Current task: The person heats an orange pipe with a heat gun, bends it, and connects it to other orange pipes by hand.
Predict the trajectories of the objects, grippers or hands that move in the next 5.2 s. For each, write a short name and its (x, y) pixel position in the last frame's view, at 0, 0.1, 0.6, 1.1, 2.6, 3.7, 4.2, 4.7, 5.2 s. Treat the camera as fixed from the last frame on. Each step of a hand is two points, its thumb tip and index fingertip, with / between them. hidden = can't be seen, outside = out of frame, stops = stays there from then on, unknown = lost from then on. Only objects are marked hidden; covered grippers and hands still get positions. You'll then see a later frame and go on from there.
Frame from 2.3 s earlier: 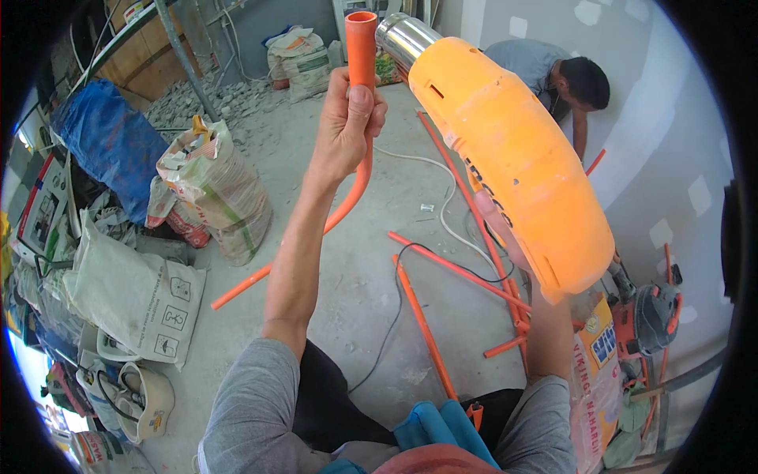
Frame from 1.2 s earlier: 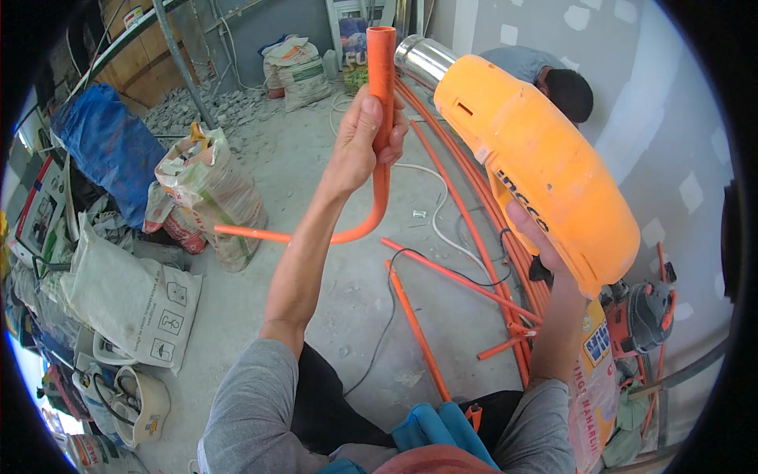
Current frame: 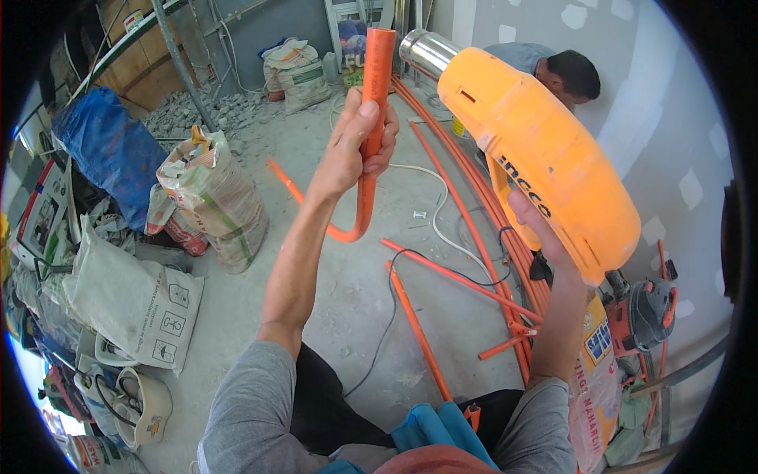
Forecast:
bent orange pipe: (362, 219) (359, 219) (350, 217) (348, 204) (344, 219) (329, 214) (325, 213) (323, 211) (342, 205)
yellow-orange heat gun: (535, 156) (532, 158) (534, 154) (524, 157) (532, 155) (526, 155) (528, 154) (514, 158) (521, 156)
left hand: (367, 95)/(391, 106) (366, 95)/(388, 106) (362, 94)/(387, 108) (353, 89)/(381, 102) (374, 95)/(389, 103) (371, 102)/(371, 93) (373, 99)/(372, 89) (364, 96)/(360, 85) (368, 91)/(372, 82)
right hand: (506, 195)/(518, 165) (503, 199)/(520, 161) (504, 196)/(519, 158) (521, 201)/(523, 156) (508, 193)/(526, 155) (508, 191)/(523, 155) (506, 190)/(516, 157) (493, 193)/(501, 166) (501, 191)/(512, 160)

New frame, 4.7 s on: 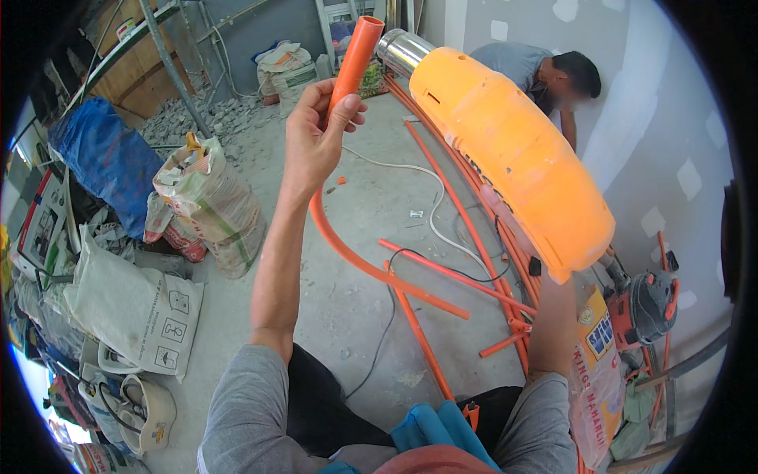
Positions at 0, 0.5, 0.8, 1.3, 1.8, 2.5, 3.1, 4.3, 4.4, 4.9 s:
bent orange pipe: (317, 213) (336, 207) (351, 202) (348, 195) (334, 196) (328, 195) (348, 200) (367, 217) stops
yellow-orange heat gun: (509, 154) (516, 152) hidden hidden hidden hidden (502, 156) (533, 148) (539, 147) (541, 151)
left hand: (353, 97)/(350, 85) (357, 92)/(362, 82) (349, 93)/(356, 84) (335, 98)/(351, 84) (334, 98)/(352, 84) (325, 98)/(352, 104) (341, 100)/(372, 113) (370, 99)/(400, 117) stops

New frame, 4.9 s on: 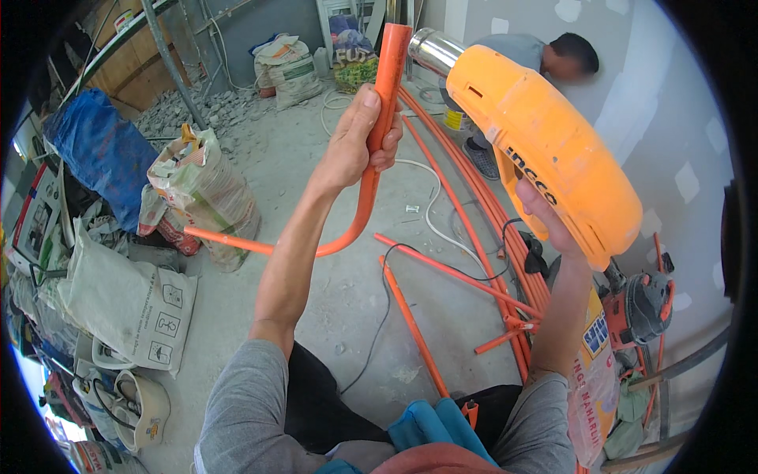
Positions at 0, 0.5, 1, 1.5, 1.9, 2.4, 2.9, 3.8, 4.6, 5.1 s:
bent orange pipe: (364, 213) (362, 215) (358, 217) (346, 217) (341, 215) (347, 212) (333, 218) (329, 214) (322, 213) (315, 210)
yellow-orange heat gun: (541, 147) (543, 146) (546, 141) (541, 139) (532, 143) (536, 143) (538, 142) (528, 145) (524, 148) (528, 142)
left hand: (372, 90)/(399, 111) (363, 87)/(397, 108) (369, 88)/(398, 108) (368, 90)/(380, 106) (363, 88)/(385, 107) (365, 90)/(393, 108) (374, 98)/(379, 104) (364, 93)/(377, 99) (369, 99)/(369, 89) (361, 97)/(360, 92)
right hand: (518, 183)/(525, 162) (520, 182)/(528, 158) (520, 180)/(527, 150) (513, 177)/(519, 147) (504, 179)/(517, 153) (509, 182)/(515, 151) (508, 175)/(519, 155) (501, 185)/(509, 148) (496, 191)/(503, 151) (498, 179)/(505, 144)

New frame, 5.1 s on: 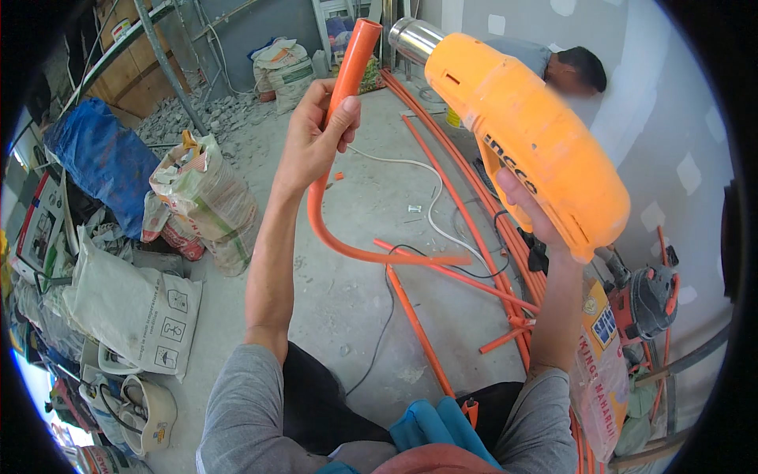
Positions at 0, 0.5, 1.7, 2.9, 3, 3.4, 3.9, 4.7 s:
bent orange pipe: (314, 213) (315, 210) (324, 202) (333, 193) (329, 194) (327, 195) (329, 197) (339, 201)
yellow-orange heat gun: (525, 139) (524, 140) (498, 149) (496, 147) (490, 149) (484, 150) (498, 148) (512, 148)
left hand: (356, 99)/(355, 95) (350, 94)/(357, 91) (345, 93)/(345, 85) (340, 93)/(357, 89) (333, 94)/(352, 89) (330, 96)/(355, 92) (344, 97)/(366, 107) (348, 93)/(371, 102)
right hand: (495, 177)/(501, 141) (489, 180)/(501, 142) (476, 187)/(484, 155) (478, 185)/(487, 152) (473, 188)/(481, 157) (466, 184)/(474, 153) (479, 186)/(488, 153) (487, 185)/(495, 147)

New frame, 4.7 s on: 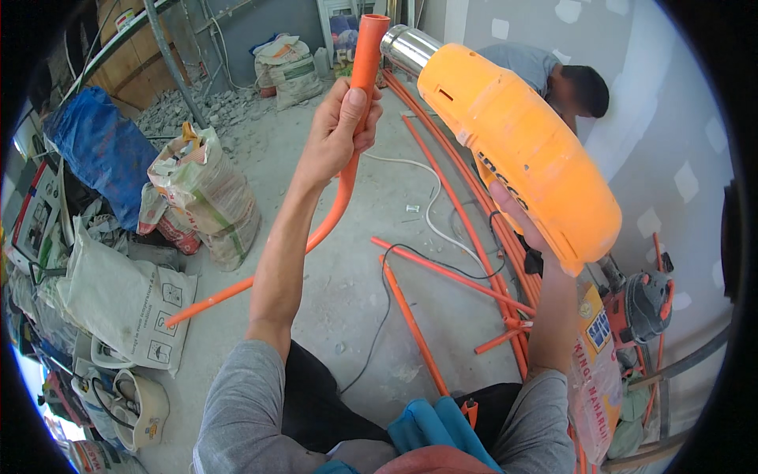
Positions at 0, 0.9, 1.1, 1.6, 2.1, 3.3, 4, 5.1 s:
bent orange pipe: (343, 196) (366, 214) (370, 218) (372, 220) (366, 218) (341, 216) (335, 209) (367, 230)
yellow-orange heat gun: (518, 149) (541, 145) (547, 143) (546, 143) (533, 148) (522, 143) (519, 142) (536, 118)
left hand: (358, 88)/(379, 98) (369, 84)/(403, 109) (366, 81)/(407, 110) (364, 82)/(407, 103) (372, 86)/(395, 105) (351, 84)/(384, 106) (343, 82)/(378, 97) (433, 155)/(438, 177)
right hand: (492, 184)/(501, 147) (515, 182)/(526, 149) (522, 180)/(526, 154) (515, 181)/(519, 152) (544, 183)/(536, 145) (494, 178)/(506, 145) (495, 179)/(503, 149) (484, 129)/(487, 115)

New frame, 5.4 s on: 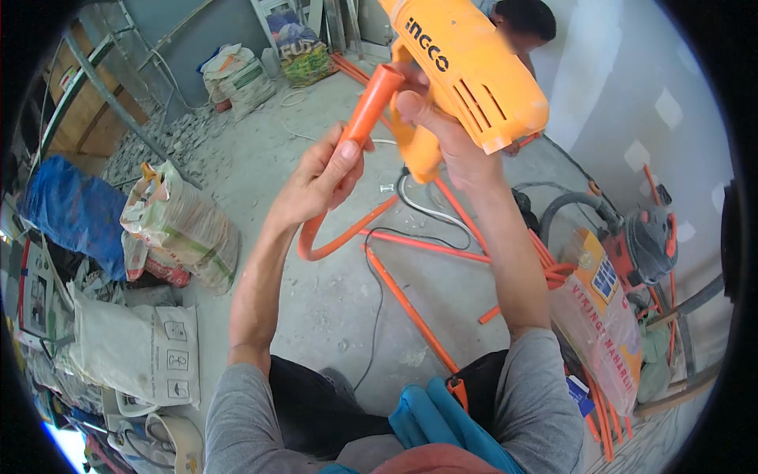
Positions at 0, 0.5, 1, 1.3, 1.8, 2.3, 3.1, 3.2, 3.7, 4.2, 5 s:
bent orange pipe: (307, 239) (275, 226) (259, 234) (255, 235) (249, 228) (237, 230) (233, 230) (232, 230) (227, 240) (224, 243) (236, 231)
yellow-orange heat gun: (464, 71) (454, 98) (424, 114) (427, 108) (441, 113) (439, 109) (428, 107) (425, 110) (411, 118) (409, 119) (400, 126)
left hand: (355, 142)/(367, 152) (279, 100)/(286, 107) (270, 102)/(282, 101) (264, 103)/(279, 99) (260, 103)/(269, 91) (254, 107)/(253, 96) (224, 98)/(236, 85) (225, 97)/(237, 85) (230, 102)/(219, 93) (224, 103)/(214, 100) (224, 98)/(218, 86)
right hand: (403, 97)/(408, 79) (435, 142)/(440, 120) (461, 140)/(429, 120) (464, 133)/(422, 109) (490, 136)/(464, 118) (477, 128)/(447, 108) (459, 127)/(431, 106) (457, 127)/(428, 105) (436, 123)/(407, 103) (444, 123)/(414, 102) (411, 125)/(387, 106)

